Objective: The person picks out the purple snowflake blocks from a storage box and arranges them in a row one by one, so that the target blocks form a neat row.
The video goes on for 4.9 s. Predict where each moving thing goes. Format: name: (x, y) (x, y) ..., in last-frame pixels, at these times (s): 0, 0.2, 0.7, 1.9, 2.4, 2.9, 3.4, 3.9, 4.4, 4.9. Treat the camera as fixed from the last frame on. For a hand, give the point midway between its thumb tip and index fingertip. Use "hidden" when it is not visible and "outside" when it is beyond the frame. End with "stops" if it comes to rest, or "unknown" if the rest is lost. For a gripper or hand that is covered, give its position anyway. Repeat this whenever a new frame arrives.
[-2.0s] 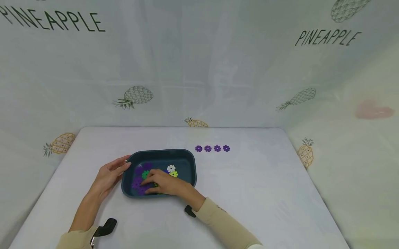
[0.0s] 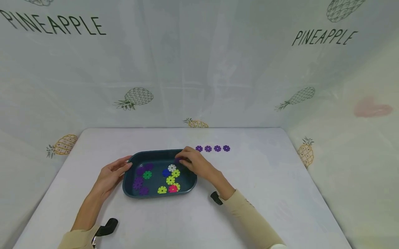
purple snowflake block: (179, 160) (184, 155) (200, 147) (231, 144) (235, 147) stops
right hand: (177, 162) (183, 157) (200, 148) (233, 145) (238, 146) (239, 145) (230, 144) (215, 145) (196, 148) (173, 155)

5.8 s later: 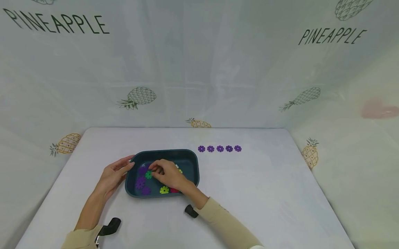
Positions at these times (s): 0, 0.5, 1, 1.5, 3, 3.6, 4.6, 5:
purple snowflake block: (146, 191) (146, 191) (146, 190) (151, 187) (176, 164) (191, 150) (220, 145) (233, 145)
right hand: (149, 174) (139, 188) (143, 196) (148, 191) (176, 163) (192, 150) (223, 145) (236, 145)

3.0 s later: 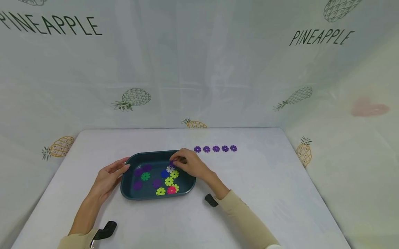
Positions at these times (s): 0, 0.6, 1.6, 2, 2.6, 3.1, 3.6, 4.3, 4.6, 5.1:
purple snowflake block: (172, 165) (186, 151) (216, 145) (228, 145) (240, 146) stops
right hand: (172, 164) (188, 150) (218, 145) (232, 145) (245, 146) (246, 147) (241, 145) (216, 147) (204, 150) (184, 156)

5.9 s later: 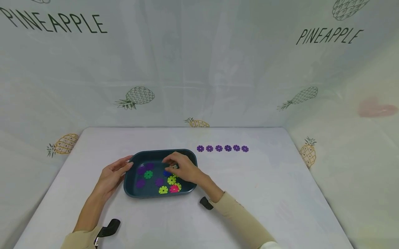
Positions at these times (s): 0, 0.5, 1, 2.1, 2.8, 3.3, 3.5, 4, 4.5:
purple snowflake block: (160, 182) (160, 182) (160, 182) (173, 164) (189, 150) (204, 144) (211, 143) (229, 141) (242, 143)
right hand: (164, 168) (157, 178) (156, 185) (172, 163) (190, 149) (206, 144) (214, 143) (232, 141) (247, 143)

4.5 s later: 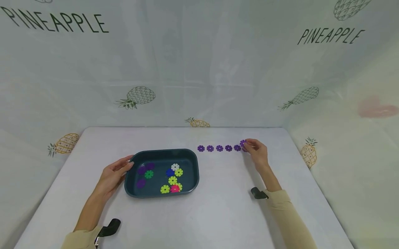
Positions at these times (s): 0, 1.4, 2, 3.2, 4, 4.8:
purple snowflake block: (243, 143) (254, 149) hidden (254, 149) stops
right hand: (248, 143) (259, 148) (251, 147) (215, 146) (180, 151) (156, 159)

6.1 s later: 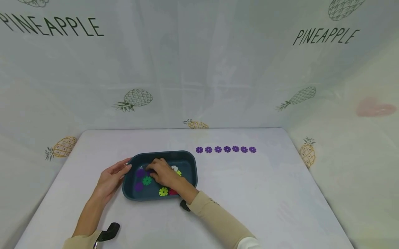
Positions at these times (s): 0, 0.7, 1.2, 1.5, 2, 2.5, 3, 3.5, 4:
purple snowflake block: (149, 170) (150, 173) (162, 169) (166, 164) (176, 155) (192, 146) (211, 142) (233, 143) (248, 145)
right hand: (146, 174) (147, 177) (158, 173) (163, 168) (173, 157) (193, 146) (214, 142) (235, 143) (252, 145)

